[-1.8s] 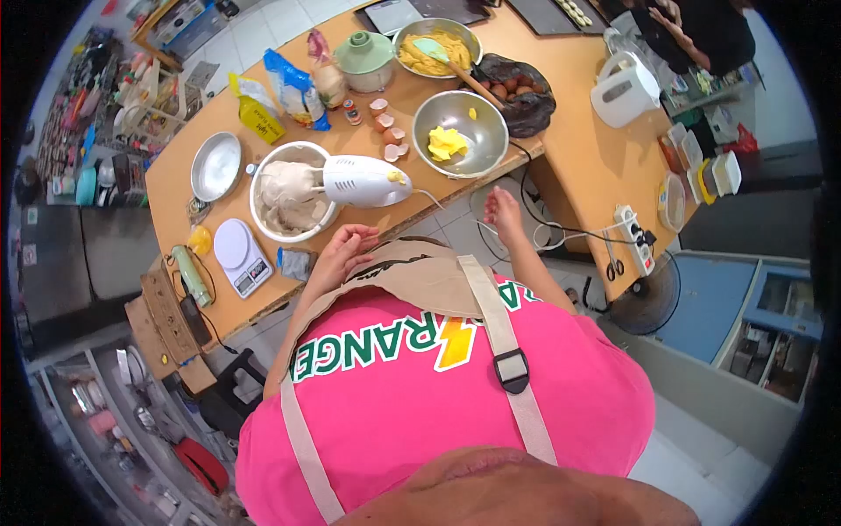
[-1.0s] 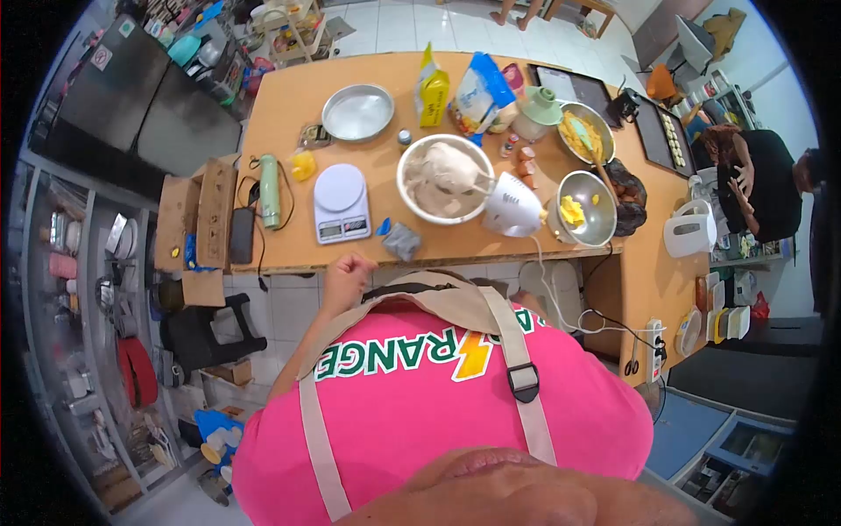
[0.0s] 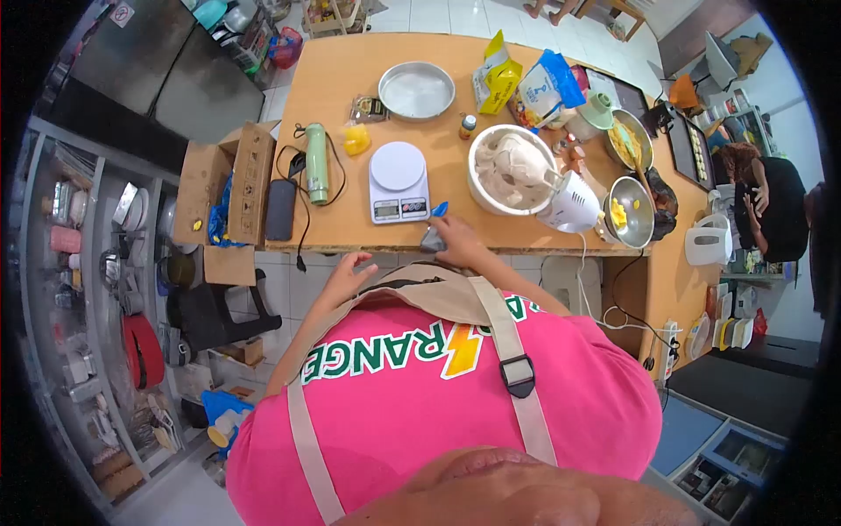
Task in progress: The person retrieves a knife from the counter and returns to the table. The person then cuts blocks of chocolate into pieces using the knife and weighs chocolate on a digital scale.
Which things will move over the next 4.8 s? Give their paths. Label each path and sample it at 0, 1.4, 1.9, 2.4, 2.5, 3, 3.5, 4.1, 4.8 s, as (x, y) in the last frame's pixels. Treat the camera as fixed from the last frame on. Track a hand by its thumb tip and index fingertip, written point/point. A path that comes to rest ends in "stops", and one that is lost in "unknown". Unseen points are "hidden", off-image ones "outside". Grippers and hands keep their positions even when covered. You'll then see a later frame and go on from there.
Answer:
dark chocolate block: (434, 238) (371, 217) (370, 197) (378, 198) stops
clear plastic wrap: (434, 238) (371, 217) (370, 197) (378, 198) stops
left hand: (374, 265)/(367, 254) (338, 296)/(328, 288) (263, 348)/(257, 340) (263, 339)/(259, 333) (260, 339)/(256, 334) (180, 325)/(180, 322) (171, 250)/(164, 240) (179, 207)/(199, 211) (191, 204)/(204, 205)
right hand: (440, 248)/(432, 215) (375, 230)/(369, 197) (356, 208)/(372, 178) (288, 179)/(293, 149) (249, 184)/(248, 157) (212, 238)/(210, 222) (216, 226)/(213, 218) (223, 221)/(224, 204) (218, 220)/(221, 207)

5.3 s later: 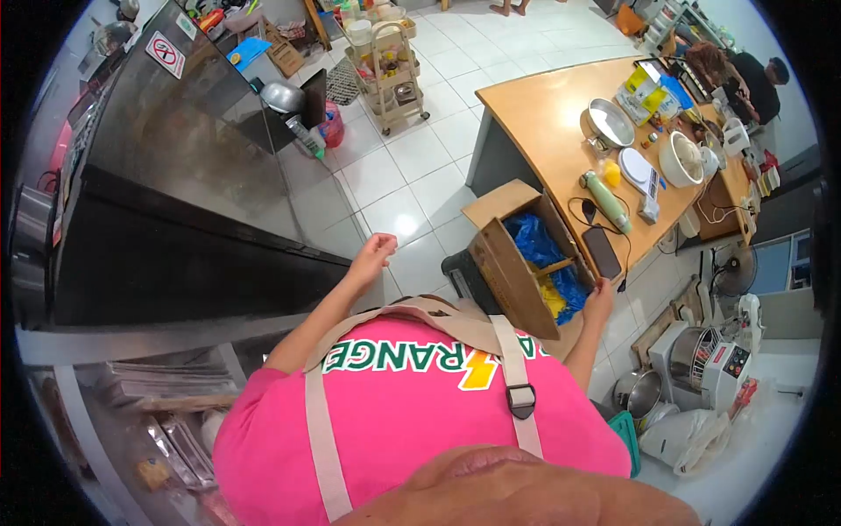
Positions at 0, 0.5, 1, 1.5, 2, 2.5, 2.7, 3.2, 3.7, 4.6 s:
cardboard box with blue liner: (539, 267) (505, 214) stops
beige trolley with bottles: (388, 72) (388, 72) (388, 72) (379, 42) (382, 45) (391, 26) (395, 15) outside outside outside
left hand: (395, 238)/(396, 239) (322, 190)/(329, 182) (327, 70)/(328, 71) (299, 37)/(301, 39) (283, 44)/(285, 45) (293, 26)/(295, 27) (302, 9)/(303, 11) outside/(308, 2) outside outside/(240, 1)
right hand: (597, 285)/(599, 277) (462, 127)/(468, 114) (411, 46)/(411, 41) (350, 36)/(350, 34) (382, 27)/(386, 22) (399, 14)/(403, 11) (405, 8)/(408, 4) outside outside outside/(189, 1)

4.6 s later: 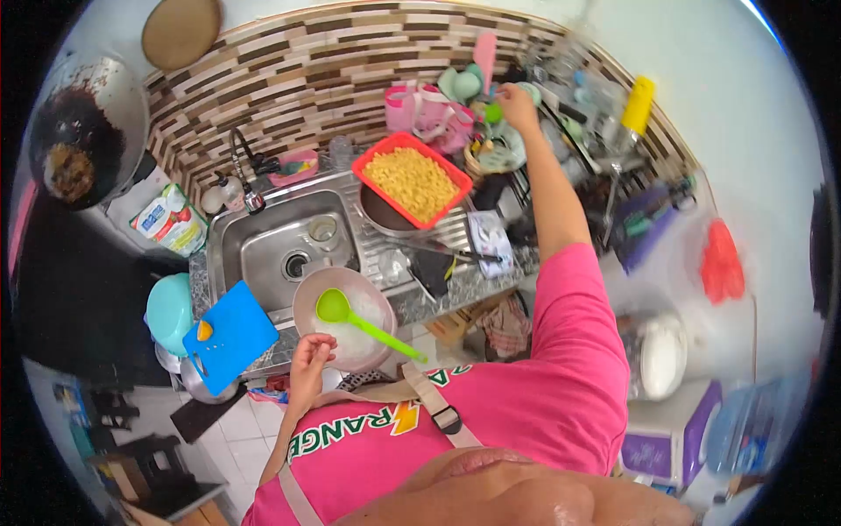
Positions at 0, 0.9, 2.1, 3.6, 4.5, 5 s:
left hand: (326, 342)/(329, 335) (321, 341)/(319, 337) outside unknown
right hand: (497, 92)/(497, 87) (484, 64)/(487, 63) unknown

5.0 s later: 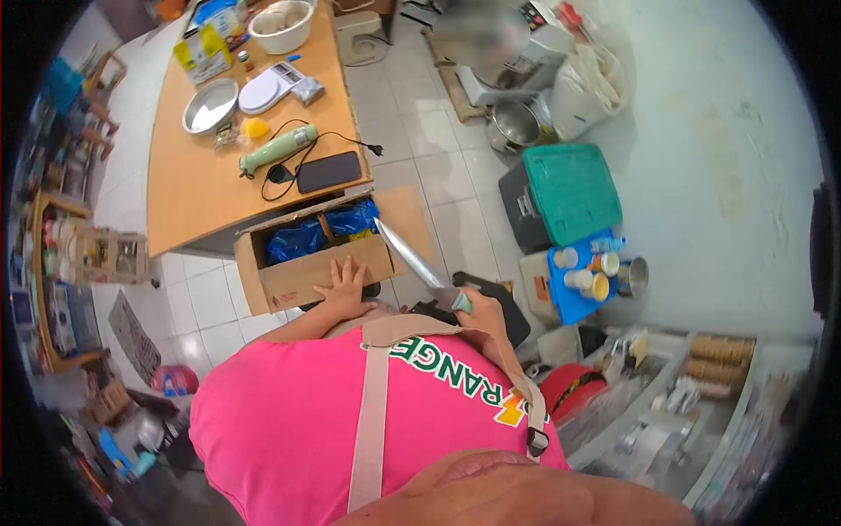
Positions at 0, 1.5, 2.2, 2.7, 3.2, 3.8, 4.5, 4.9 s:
knife with mint green handle: (423, 270) (446, 86) (342, 51) (315, 65) (315, 70) (299, 80) (290, 93) (289, 83)
left hand: (375, 306)/(363, 265) (392, 115)/(367, 119) (325, 82)/(297, 92) (328, 81)/(306, 99) (329, 87)/(306, 106) (331, 84)/(304, 102) (323, 83)/(309, 88) (323, 80)/(306, 87)
right hand: (457, 305)/(457, 286) (471, 88)/(471, 87) (364, 44)/(363, 44) (330, 52)/(327, 53) (333, 53)/(328, 55) (315, 66)/(310, 66) (313, 79)/(303, 74) (311, 76)/(301, 70)

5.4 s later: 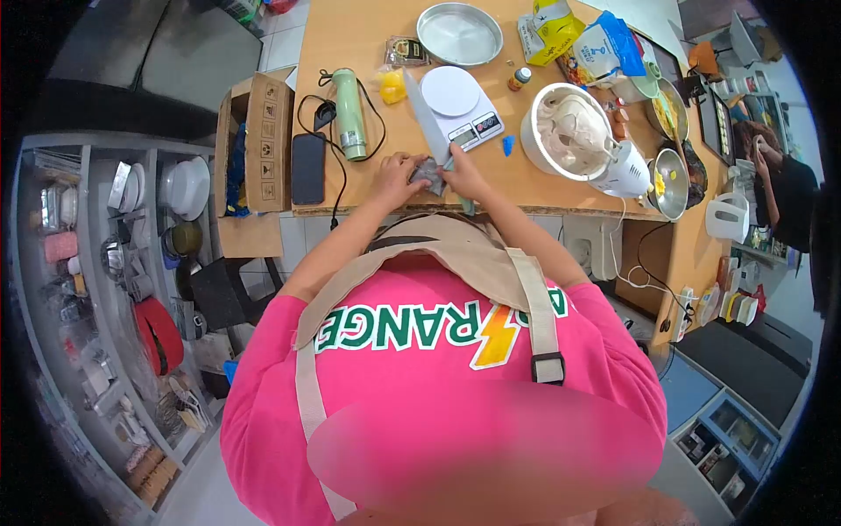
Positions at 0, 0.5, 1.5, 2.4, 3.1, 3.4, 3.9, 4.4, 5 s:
knife with mint green handle: (435, 137) (435, 133) (447, 135) (473, 130) (437, 145) (428, 160) (406, 133) (409, 129) (460, 148)
clear plastic wrap: (428, 175) (431, 177) (425, 171) (446, 168) (420, 182) (418, 179) (416, 184) (414, 202) (437, 194)
left hand: (428, 180)/(423, 153) (430, 184)/(428, 166) (428, 179)/(416, 167) (420, 180)/(419, 175) (406, 169)/(414, 154) (409, 168)/(411, 170) (406, 182)/(405, 185) (392, 207)/(392, 199) (412, 174)/(417, 163)
right hand: (438, 166)/(448, 151) (436, 164)/(443, 151) (427, 164)/(440, 157) (463, 155)/(474, 145) (430, 183)/(445, 160) (433, 192)/(441, 172) (415, 163)/(428, 143) (415, 162)/(429, 141) (452, 182)/(466, 172)

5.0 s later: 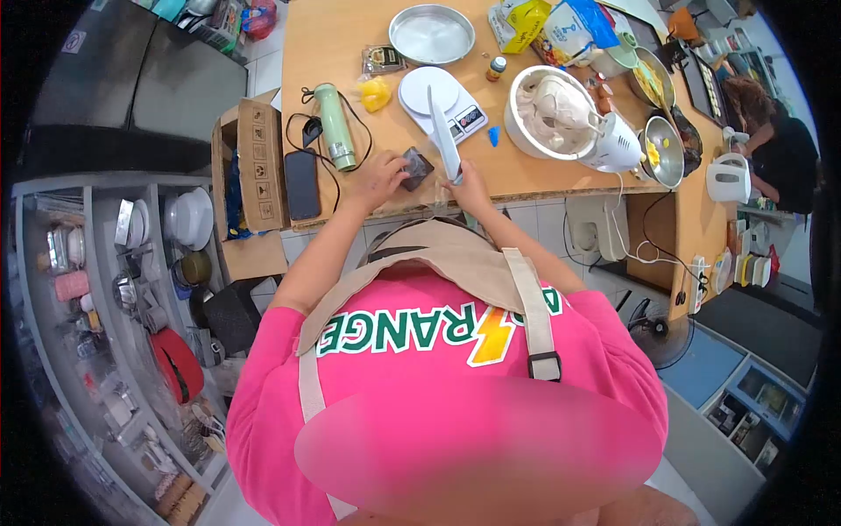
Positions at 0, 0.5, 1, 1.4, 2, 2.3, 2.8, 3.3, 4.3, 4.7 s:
knife with mint green handle: (445, 145) (442, 138) (445, 121) (454, 138) (469, 161) (451, 168) (424, 183) (420, 182) (414, 181) (421, 186)
clear plastic wrap: (428, 192) (426, 185) (420, 192) (419, 193) (416, 188) (420, 190) (405, 191) stops
left hand: (401, 176)/(404, 164) (412, 154)/(414, 149) (395, 150)/(387, 150) (385, 157)/(381, 163) (393, 126)/(384, 111) (400, 200)/(379, 147) (399, 131)/(400, 109) (419, 130)/(419, 109) (405, 129)/(404, 107) (409, 192)/(398, 168)
right hand: (442, 180)/(455, 167) (446, 168)/(454, 157) (448, 150)/(457, 137) (459, 169)/(465, 155) (474, 190)/(484, 179) (478, 192)/(483, 186) (453, 199)/(454, 193) (451, 199)/(451, 193) stops

